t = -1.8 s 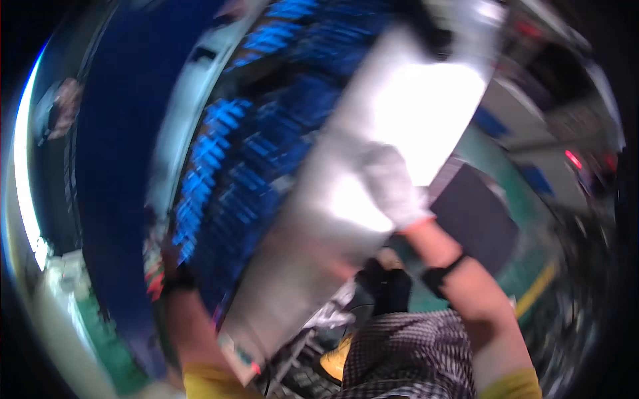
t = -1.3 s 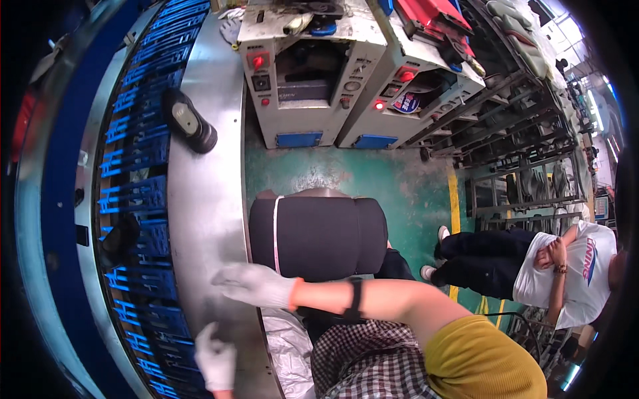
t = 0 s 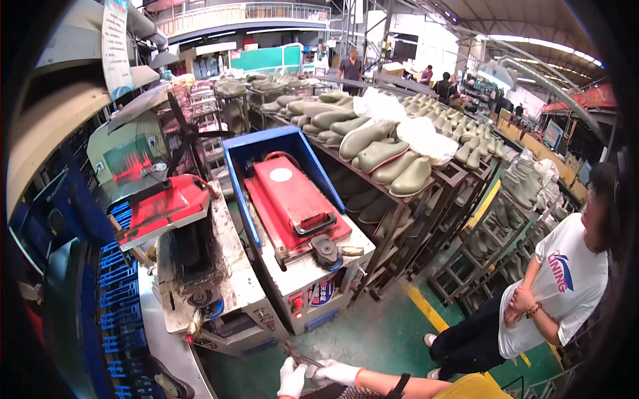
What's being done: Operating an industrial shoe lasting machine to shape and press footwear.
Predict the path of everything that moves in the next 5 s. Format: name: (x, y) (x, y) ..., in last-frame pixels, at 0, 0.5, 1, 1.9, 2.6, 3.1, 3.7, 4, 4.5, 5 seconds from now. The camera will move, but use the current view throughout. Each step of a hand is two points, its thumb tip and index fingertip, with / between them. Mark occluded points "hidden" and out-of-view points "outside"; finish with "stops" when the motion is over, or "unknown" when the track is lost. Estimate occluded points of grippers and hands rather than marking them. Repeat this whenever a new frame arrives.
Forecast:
metal wrench: (300, 357) (296, 354) (284, 344) (289, 326) (287, 314) (288, 313) (306, 370) outside hidden hidden
left hand: (305, 360)/(305, 356) (294, 359)/(290, 351) (287, 348)/(283, 340) (286, 331)/(287, 327) (283, 315)/(290, 311) (280, 306)/(286, 305) (315, 361)/(319, 361) outside unknown
right hand: (316, 373)/(308, 371) (314, 376)/(305, 374) (301, 363)/(294, 360) (301, 339)/(291, 339) (304, 318)/(298, 317) (291, 317)/(288, 314) (323, 374)/(323, 370) outside (319, 396)/(315, 396) outside

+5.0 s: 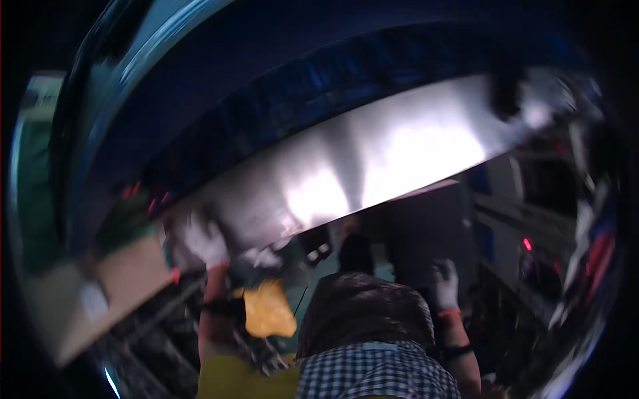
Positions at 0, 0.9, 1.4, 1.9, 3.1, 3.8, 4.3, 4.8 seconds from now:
right hand: (432, 270)/(432, 265) (503, 309)/(504, 306) (542, 250)/(537, 239) (578, 167)/(573, 151) (466, 294)/(464, 293) (512, 313)/(515, 310) (555, 302)/(554, 296) (552, 311)/(548, 305)

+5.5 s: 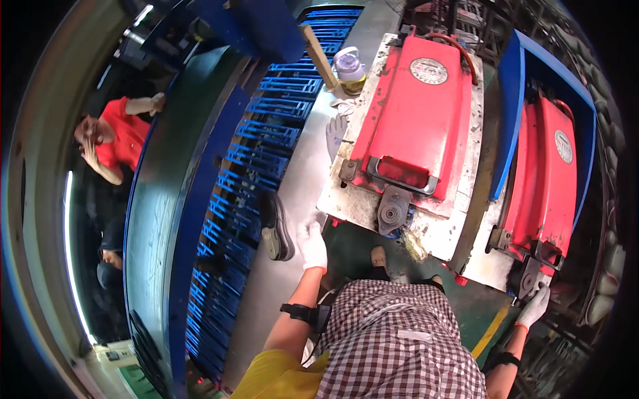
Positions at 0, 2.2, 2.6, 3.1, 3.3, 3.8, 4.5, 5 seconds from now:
left hand: (313, 223)/(312, 219) (426, 205)/(406, 191) (425, 205)/(405, 191) (427, 202)/(405, 191) (426, 200)/(405, 188) (428, 204)/(408, 191) (430, 207)/(411, 194) (448, 205)/(447, 196)
right hand: (544, 288)/(539, 286) (393, 233)/(397, 241) (392, 234)/(396, 240) (390, 234)/(394, 238) (391, 233)/(394, 240) (393, 233)/(394, 231) (393, 236)/(396, 230) (526, 282)/(531, 281)

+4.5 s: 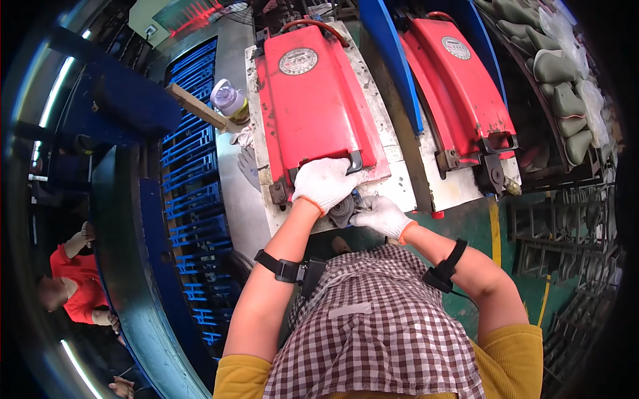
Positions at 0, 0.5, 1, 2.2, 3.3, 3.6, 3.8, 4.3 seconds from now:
red press lid with white round badge: (459, 88) (459, 88) (470, 82) (447, 3) stops
black shoe on a last: (239, 274) (239, 274) (239, 274) (239, 274) (257, 273) (248, 254) (248, 242) (236, 243)
black shoe on a last: hidden hidden hidden (216, 217) (186, 183) stops
left hand: (368, 177)/(345, 176) (382, 165)/(376, 158) (498, 148)/(509, 139) (216, 222)/(220, 217) (252, 283)/(244, 280) (248, 265)/(248, 264) (243, 242)/(251, 244) (242, 255)/(238, 245)
right hand: (354, 221)/(353, 213) (496, 175)/(499, 172) (488, 200)/(490, 196) (369, 205)/(363, 189) (375, 206)/(368, 195) (351, 213)/(342, 202) (376, 207)/(367, 197) (344, 214)/(331, 206)

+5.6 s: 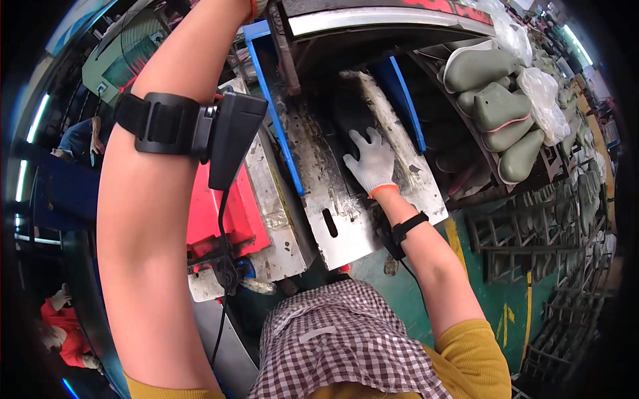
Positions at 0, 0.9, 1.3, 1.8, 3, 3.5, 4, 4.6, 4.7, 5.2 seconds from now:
red press lid with dull round badge: (225, 214) (225, 214) (225, 214) (225, 214) (225, 214) (225, 214) (225, 214) (225, 214) (225, 214) (183, 197)
red press lid with white round badge: (389, 15) (353, 126) (355, 125) (384, 107) (291, 43) (360, 117) (362, 124) (350, 125) (349, 128) (348, 134)
black shoe on a last: (354, 120) hidden hidden (412, 158) (412, 158) hidden hidden hidden hidden hidden
left hand: outside (370, 210)/(381, 196) (371, 206)/(384, 194) (381, 71)/(376, 42) outside (337, 63)/(337, 28) (375, 188)/(386, 163) (375, 213)/(379, 196) (376, 216)/(381, 196) (220, 250)/(217, 243)
right hand: (351, 157)/(356, 133) (415, 253)/(400, 258) (400, 258)/(379, 262) (364, 232)/(368, 223) (359, 220)/(364, 217) (359, 219)/(364, 217) (374, 260)/(362, 257) (438, 235)/(421, 235) (444, 229)/(426, 229) (281, 275)/(282, 272)

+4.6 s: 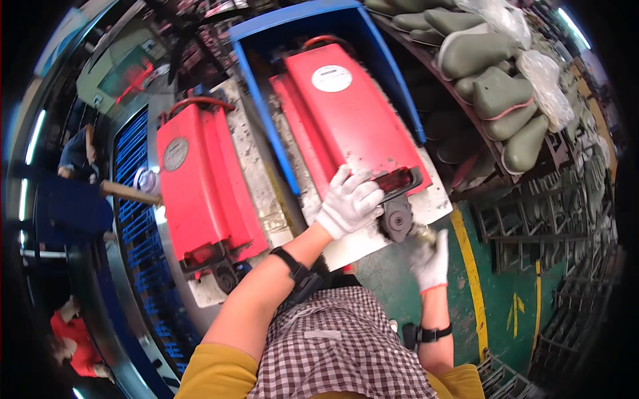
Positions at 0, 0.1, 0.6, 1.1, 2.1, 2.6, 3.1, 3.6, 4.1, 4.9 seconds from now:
red press lid with dull round badge: (205, 185) (205, 185) (191, 193) (199, 192) (116, 176) stops
cam latch with taped lever and blue base: (227, 279) (227, 279) (227, 279) (244, 278) (235, 287) stops
black shoe on a last: hidden hidden hidden hidden (170, 236) (165, 292) (150, 293) (149, 283) (149, 283) hidden
black shoe on a last: hidden hidden hidden hidden hidden hidden hidden (202, 358) (203, 367) (200, 191)
left hand: (377, 211)/(380, 193) (377, 213)/(382, 193) (219, 255)/(216, 248) (239, 254)/(225, 255) (181, 282)/(183, 261) (174, 285)/(180, 282) (163, 286)/(156, 293) (199, 357)/(201, 359) (203, 372)/(202, 368) (81, 266)/(57, 252)
right hand: (444, 230)/(426, 231) (450, 224)/(431, 224) (282, 278)/(284, 274) (231, 299)/(244, 313) (205, 227)/(204, 207) (231, 286)/(219, 269) (234, 284)/(224, 270) (234, 281)/(223, 269) (232, 283)/(222, 272) (201, 211)/(199, 183)

